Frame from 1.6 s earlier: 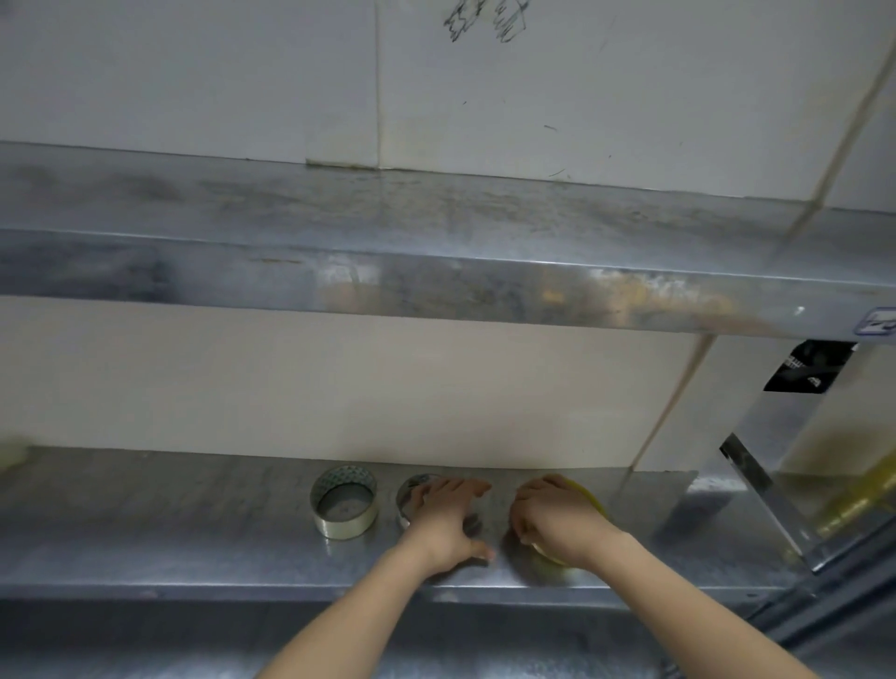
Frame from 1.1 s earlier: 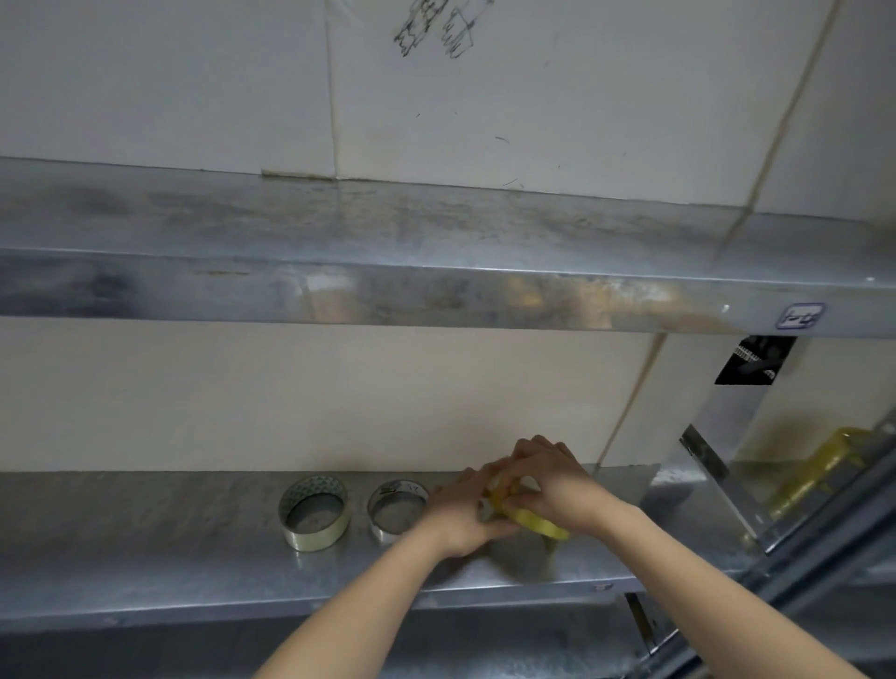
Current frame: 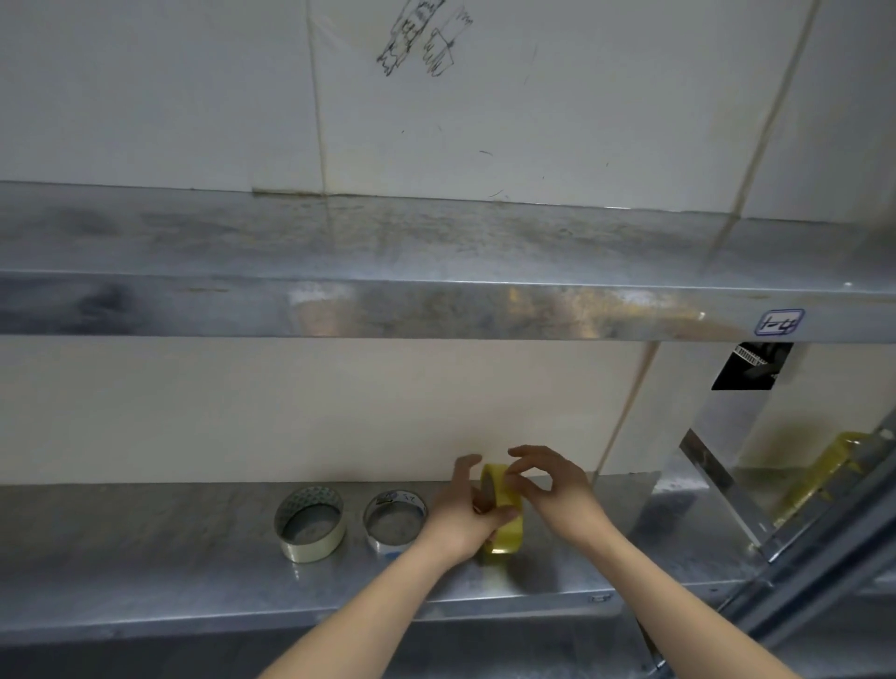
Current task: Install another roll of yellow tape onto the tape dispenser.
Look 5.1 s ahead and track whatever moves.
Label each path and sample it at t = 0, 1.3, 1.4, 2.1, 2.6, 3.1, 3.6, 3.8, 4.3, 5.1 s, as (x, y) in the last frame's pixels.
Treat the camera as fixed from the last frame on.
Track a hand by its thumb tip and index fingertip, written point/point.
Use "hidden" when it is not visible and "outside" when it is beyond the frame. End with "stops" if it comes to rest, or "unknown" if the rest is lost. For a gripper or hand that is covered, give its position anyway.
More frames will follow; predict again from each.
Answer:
yellow tape roll: (501, 510) (193, 601) (27, 670) outside outside outside outside outside outside outside
left hand: (516, 509)/(486, 462) (225, 539)/(228, 512) (81, 579)/(80, 565) outside outside outside outside outside outside outside
right hand: (507, 478)/(507, 479) (173, 488)/(171, 492) (2, 534)/outside outside outside outside outside outside outside outside

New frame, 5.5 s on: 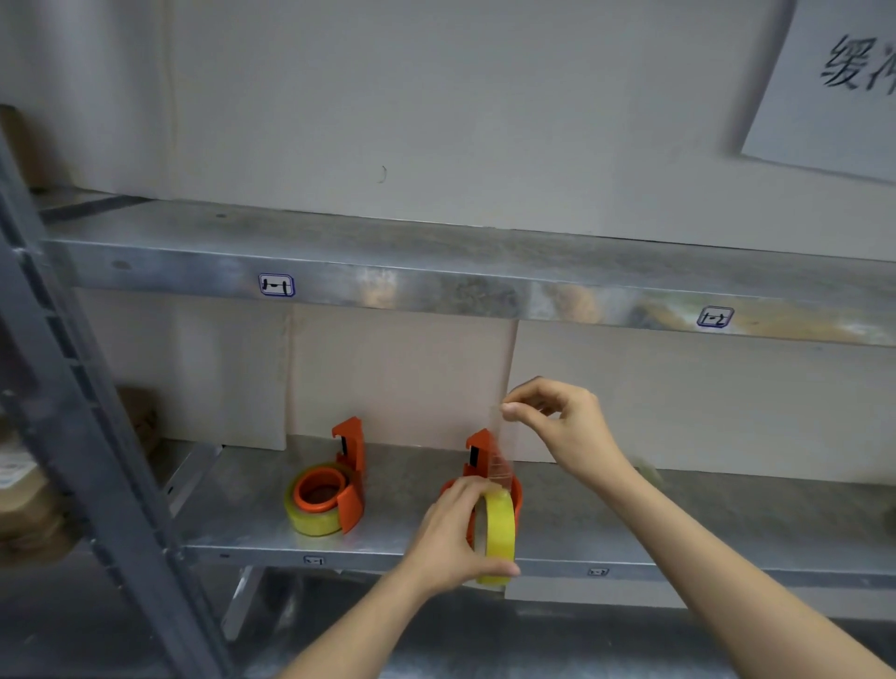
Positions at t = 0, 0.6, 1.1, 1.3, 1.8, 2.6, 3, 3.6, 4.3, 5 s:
yellow tape roll: (497, 536) (491, 511) (500, 500) (498, 493) (483, 503) (486, 516) (476, 537) (476, 558) (479, 580) (478, 576)
orange tape dispenser: (483, 480) (483, 480) (479, 488) (481, 497) (488, 517) (496, 535) (491, 544) (489, 550) stops
left hand: (524, 569)/(502, 486) (471, 532)/(433, 460) (476, 526)/(455, 479) (471, 528)/(459, 477) (474, 528)/(458, 483) (487, 508)/(483, 470) (496, 529)/(481, 486) (503, 580)/(471, 473) (495, 642)/(492, 499) (494, 629)/(492, 488)
right hand: (501, 406)/(503, 409) (515, 403)/(513, 405) (519, 398)/(515, 397) (512, 390)/(508, 388) (479, 389)/(474, 386) (463, 396)/(461, 394) (487, 404)/(482, 400) (510, 430)/(505, 426) (500, 475)/(500, 473) (513, 448)/(515, 450)

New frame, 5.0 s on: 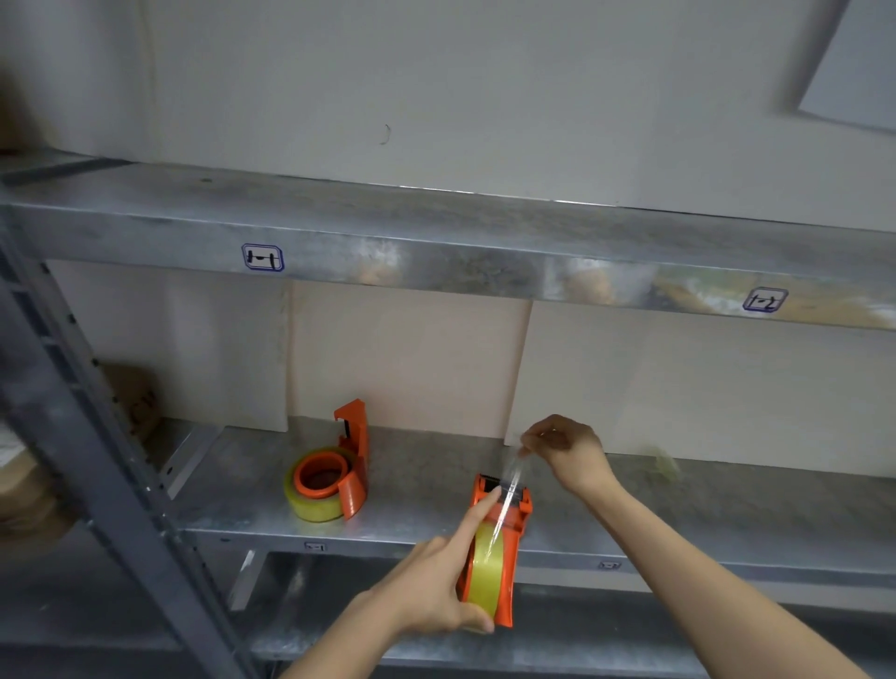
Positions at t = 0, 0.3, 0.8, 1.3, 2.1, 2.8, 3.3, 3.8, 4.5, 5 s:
yellow tape roll: (484, 573) (484, 575) (485, 593) (488, 598) stops
left hand: (501, 629)/(501, 481) (501, 631)/(510, 493) (496, 637)/(510, 505) (507, 631)/(502, 509) (497, 644)/(502, 515) (508, 647)/(494, 511) (503, 646)/(494, 510) (505, 646)/(489, 503) (491, 625)/(472, 513) (484, 623)/(464, 520)
right hand: (524, 437)/(526, 440) (532, 444)/(534, 443) (515, 460)/(518, 457) (512, 476)/(516, 474) (510, 474)/(510, 473) (499, 473)/(498, 473) (491, 468)/(492, 467) (493, 475)/(494, 472) (492, 487)/(493, 480) (487, 485)/(482, 484)

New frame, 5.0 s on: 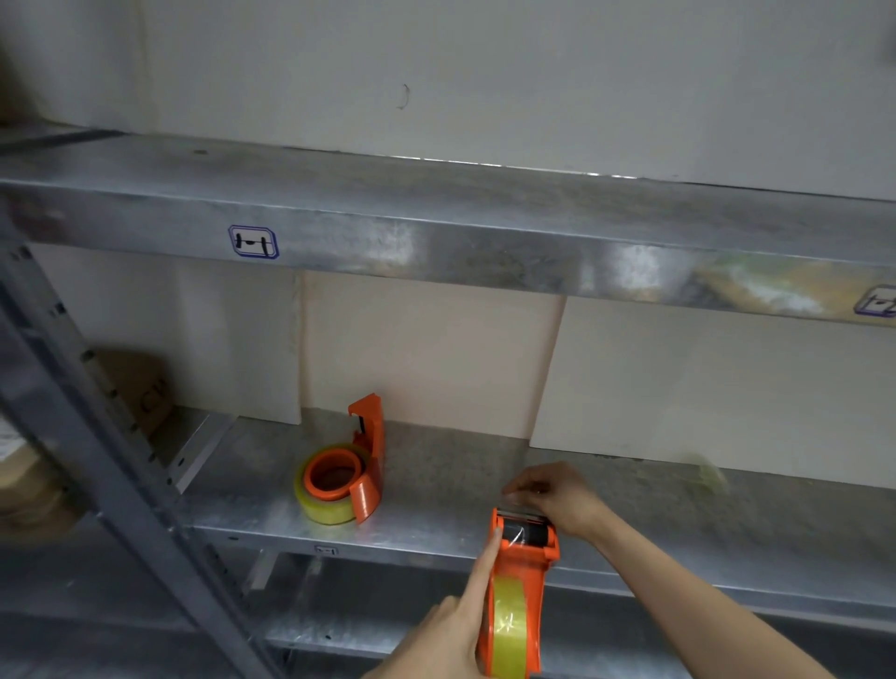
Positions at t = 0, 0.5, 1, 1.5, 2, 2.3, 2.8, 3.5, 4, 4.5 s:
yellow tape roll: (508, 627) (509, 624) (494, 624) (503, 620) (508, 634) (504, 627) (502, 570) (488, 510) (478, 508) (475, 507)
orange tape dispenser: (519, 587) (519, 584) (520, 587) (532, 581) (538, 589) (539, 585) (541, 537) (514, 487) (501, 488) (493, 484)
left hand: (505, 657)/(485, 536) (500, 646)/(482, 544) (519, 665)/(491, 516) outside/(497, 513) outside/(498, 513) outside/(490, 506) (496, 608)/(487, 490) (468, 534)/(463, 470) (469, 550)/(448, 473) (464, 524)/(443, 468)
right hand: (510, 494)/(505, 493) (515, 480)/(524, 524) (511, 563)/(512, 529) (524, 522)/(527, 469) (533, 579)/(524, 482) (562, 582)/(542, 475) (552, 516)/(561, 441) (500, 430)/(513, 391) (500, 440)/(507, 393) (495, 433)/(510, 399)

